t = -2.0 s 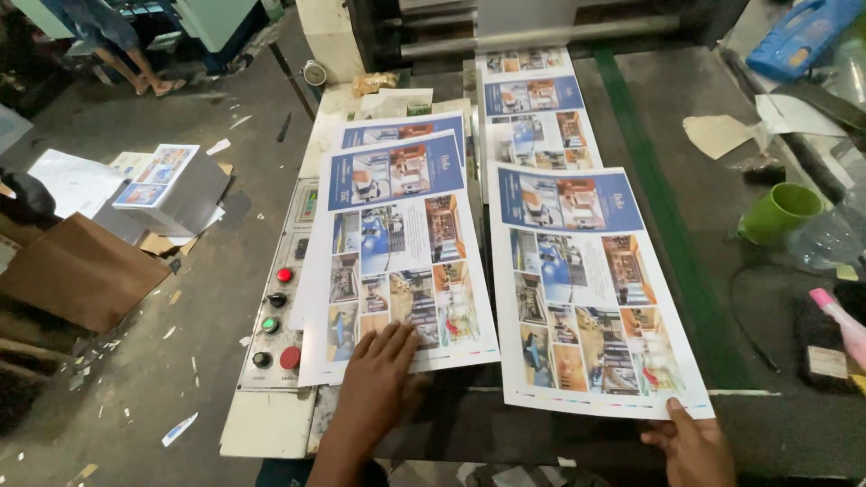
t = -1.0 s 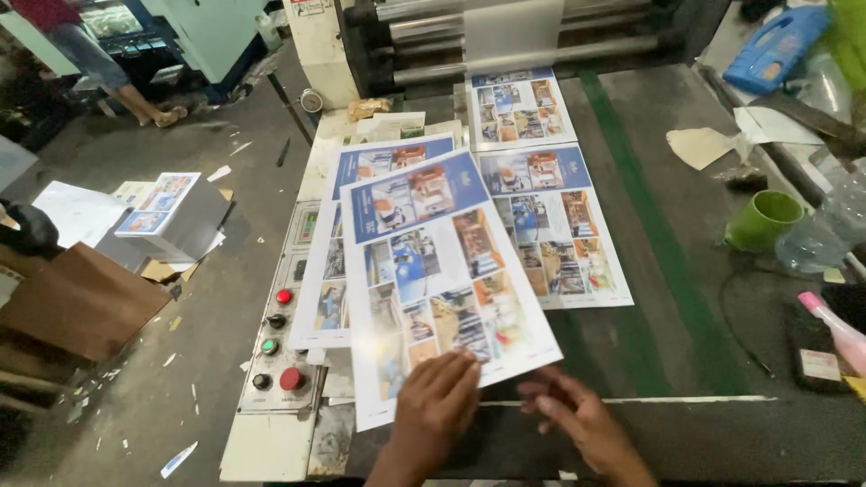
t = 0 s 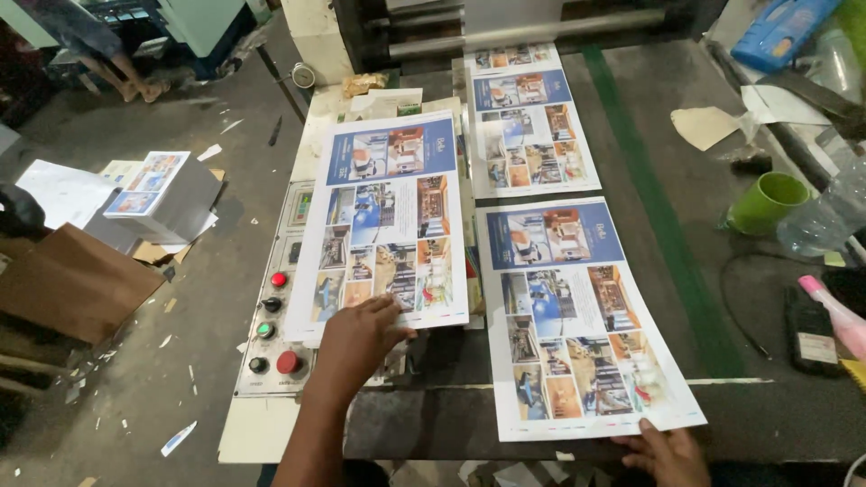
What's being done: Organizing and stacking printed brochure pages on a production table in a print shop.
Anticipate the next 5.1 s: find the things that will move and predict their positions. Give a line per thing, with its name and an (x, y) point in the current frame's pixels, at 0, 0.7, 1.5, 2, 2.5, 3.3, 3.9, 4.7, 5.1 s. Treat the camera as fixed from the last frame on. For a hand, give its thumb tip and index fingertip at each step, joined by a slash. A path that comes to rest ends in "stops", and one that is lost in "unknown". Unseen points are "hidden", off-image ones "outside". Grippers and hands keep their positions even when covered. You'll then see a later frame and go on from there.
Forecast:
printed brochure sheet: (575, 308) (516, 169) (516, 169) (516, 169) (516, 169) (516, 169) (516, 169) hidden hidden
printed brochure sheet: (388, 219) (368, 236) (514, 282) (594, 308) (560, 247) (510, 79) stops
printed brochure sheet: hidden hidden (359, 266) (392, 244) (386, 255) (539, 277) (571, 302) (523, 139) (523, 139)
printed brochure sheet: hidden hidden hidden hidden hidden (374, 248) (386, 240) (443, 251) (541, 278)
left hand: (412, 334)/(397, 311) (376, 315)/(364, 314) (488, 380)/(480, 357) (407, 353)/(416, 325) (402, 350)/(405, 330) (468, 366)/(457, 335) (405, 339)/(408, 326) (506, 383)/(511, 353) (478, 373)/(472, 347)
right hand: (644, 420)/(649, 403) (645, 387)/(640, 368) (622, 385)/(620, 347) (677, 432)/(677, 413) (616, 332)/(613, 324) (636, 386)/(630, 367) (652, 415)/(655, 406) (562, 396)/(553, 358) (641, 394)/(636, 367)

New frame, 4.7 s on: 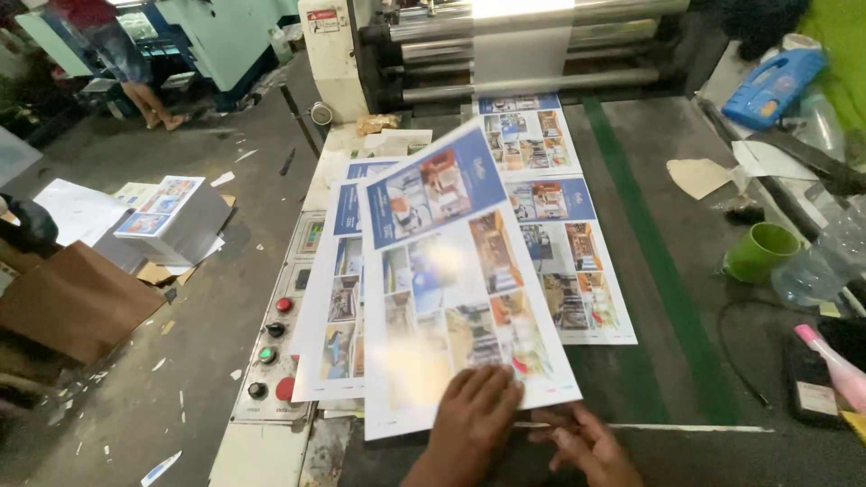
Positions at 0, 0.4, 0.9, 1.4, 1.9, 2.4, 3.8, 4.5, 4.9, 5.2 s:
printed brochure sheet: (453, 277) (542, 311) (583, 357) (563, 303) (533, 129) stops
printed brochure sheet: (338, 277) (338, 277) (398, 263) (397, 269) (471, 304) (578, 341) (534, 151) stops
printed brochure sheet: hidden hidden hidden hidden (390, 244) (390, 244) (480, 303) (596, 362) (574, 348) (569, 306)
printed brochure sheet: hidden hidden hidden hidden hidden hidden (393, 243) (393, 243) (421, 238) (438, 259)
left hand: (507, 412)/(513, 382) (480, 401)/(475, 375) (406, 364)/(408, 346) (407, 363)/(409, 349) (532, 436)/(526, 408) (424, 369)/(391, 319) (522, 438)/(518, 417) (420, 364)/(393, 324) (401, 333)/(403, 318) (417, 371)/(422, 352)
right hand: (561, 433)/(553, 394) (640, 435)/(636, 408) outside/(676, 468) (641, 413)/(637, 411) (553, 433)/(542, 411) (681, 481)/(676, 449) (552, 449)/(541, 432) outside/(687, 473) (642, 482)/(640, 466) (624, 412)/(622, 401)

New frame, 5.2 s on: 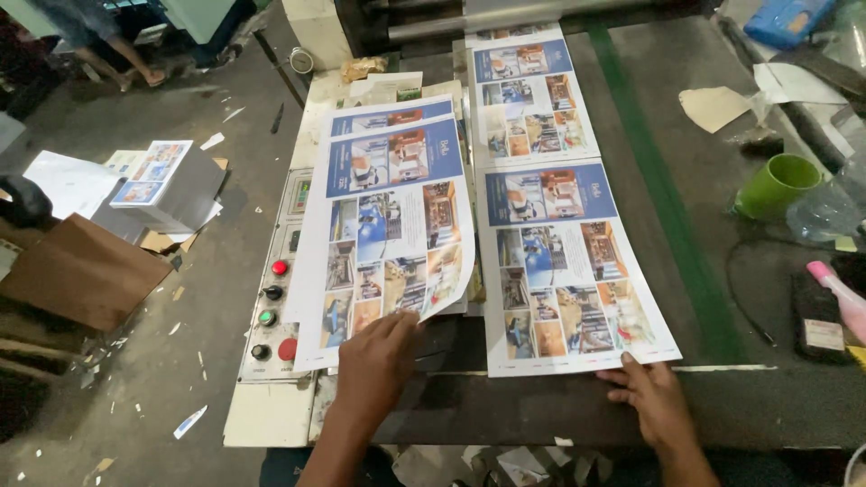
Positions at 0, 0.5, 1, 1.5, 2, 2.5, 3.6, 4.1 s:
printed brochure sheet: (566, 260) (526, 145) (526, 145) (526, 145) (526, 145) (526, 145) (526, 145) hidden
printed brochure sheet: (390, 233) (449, 275) (567, 308) (581, 315) (548, 245) stops
printed brochure sheet: hidden (346, 217) (346, 217) (376, 214) (381, 252) (463, 288) (564, 302) (511, 103)
printed brochure sheet: hidden hidden hidden hidden hidden (346, 214) (384, 232) (397, 257)
left hand: (410, 336)/(415, 317) (531, 404)/(523, 384) (421, 327)/(394, 284) (397, 300)/(396, 288) (433, 346)/(429, 329) (553, 416)/(547, 382) (408, 329)/(407, 313) (439, 359)/(435, 346)
right hand: (627, 357)/(625, 345) (555, 402)/(545, 389) (683, 415)/(677, 397) (669, 435)/(673, 413) (648, 372)/(656, 360) (578, 387)/(566, 375) (653, 416)/(649, 400) (629, 386)/(630, 368)

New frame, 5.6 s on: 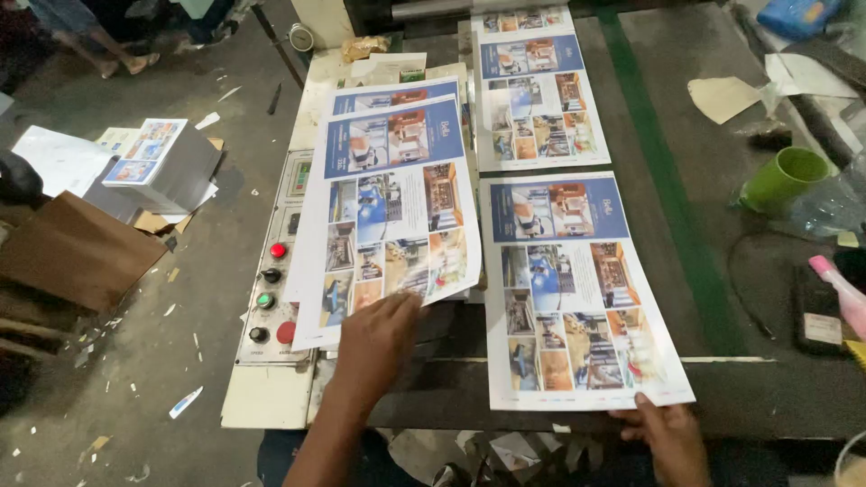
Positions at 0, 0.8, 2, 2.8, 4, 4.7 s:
printed brochure sheet: (571, 280) (530, 84) (530, 84) (530, 84) (530, 84) hidden
printed brochure sheet: (392, 214) (477, 273) (570, 272) (527, 86) stops
printed brochure sheet: hidden (346, 193) (395, 211) (490, 260) (566, 261) (528, 97)
printed brochure sheet: hidden hidden hidden (347, 195) (394, 220) (507, 255)
left hand: (419, 315)/(417, 300) (547, 407)/(540, 380) (419, 313)/(416, 302) (537, 391)/(532, 361) (426, 313)/(422, 305) (529, 387)/(530, 365)
right hand: (639, 397)/(639, 383) (559, 380)/(551, 366) (633, 380)/(628, 369) (583, 368)/(574, 357) (631, 362)/(626, 354) (598, 374)/(588, 364)

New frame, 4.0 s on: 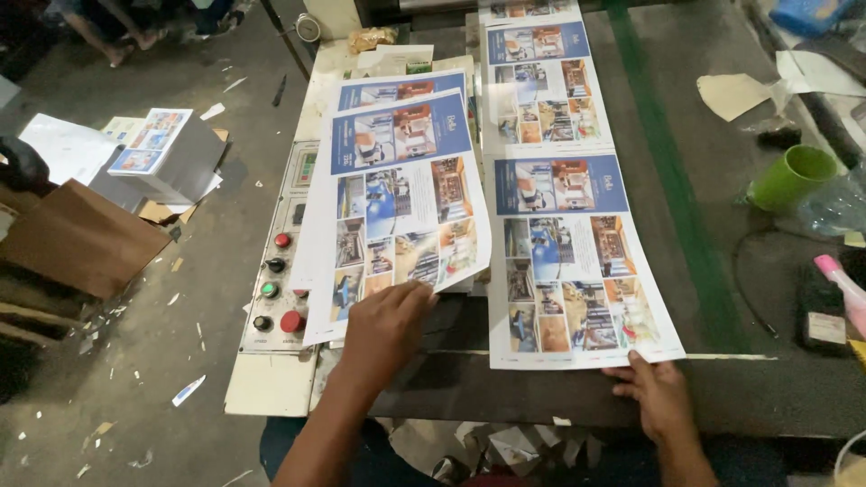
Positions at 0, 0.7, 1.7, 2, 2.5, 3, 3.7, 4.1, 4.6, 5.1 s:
printed brochure sheet: (571, 250) (538, 75) (538, 75) (538, 75) (538, 75) (538, 75) (538, 75) hidden hidden hidden
printed brochure sheet: (399, 206) (512, 242) (578, 279) (576, 247) (530, 50) stops
printed brochure sheet: hidden (368, 182) (396, 201) (410, 218) (494, 261) (596, 295) (572, 266) (543, 42) stops
printed brochure sheet: hidden hidden hidden hidden (369, 180) (369, 180) (388, 178) (376, 191) (502, 256) (601, 291)
printed brochure sheet: hidden hidden hidden hidden hidden hidden hidden hidden (362, 189) (391, 182)
left hand: (430, 301)/(426, 292) (531, 376)/(533, 355) (413, 289)/(407, 284) (431, 311)/(427, 298) (558, 409)/(553, 384) (420, 294)/(412, 256) (414, 293)/(406, 283) (413, 295)/(411, 278) (517, 360)/(512, 334) (411, 301)/(408, 272)
right hand: (634, 355)/(629, 347) (600, 366)/(590, 356) (643, 404)/(644, 389) (648, 362)/(645, 355) (576, 373)/(569, 357) (689, 411)/(691, 390) (631, 383)/(626, 373) (635, 380)/(639, 364) (615, 374)/(602, 361) (683, 427)/(680, 405)

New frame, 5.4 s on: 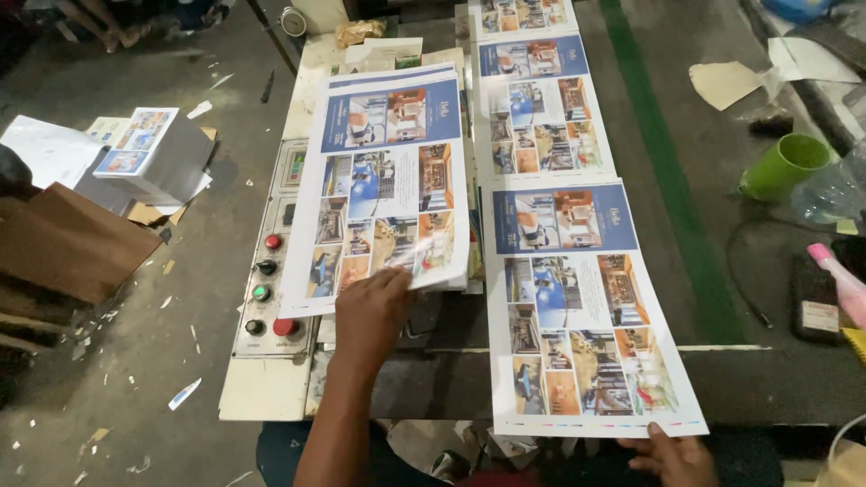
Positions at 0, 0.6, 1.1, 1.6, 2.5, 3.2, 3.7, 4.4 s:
printed brochure sheet: (579, 298) (533, 102) (533, 102) (533, 102) (533, 102) (533, 102) (533, 102) hidden
printed brochure sheet: (386, 187) (382, 195) (493, 237) (591, 294) (541, 121) stops
printed brochure sheet: hidden hidden (353, 201) (384, 185) (370, 199) (558, 273) (596, 308) (564, 243)
left hand: (403, 291)/(405, 276) (393, 290)/(392, 273) (516, 365)/(512, 339) (404, 305)/(398, 278) (376, 287)/(377, 267) (450, 336)/(439, 300) (410, 304)/(408, 293) (375, 281)/(377, 266)
right hand: (654, 424)/(657, 404) (636, 377)/(645, 360) (583, 358)/(571, 342) (691, 419)/(690, 399) (653, 383)/(669, 370) (678, 389)/(671, 369) (686, 442)/(685, 419) (645, 370)/(654, 352)

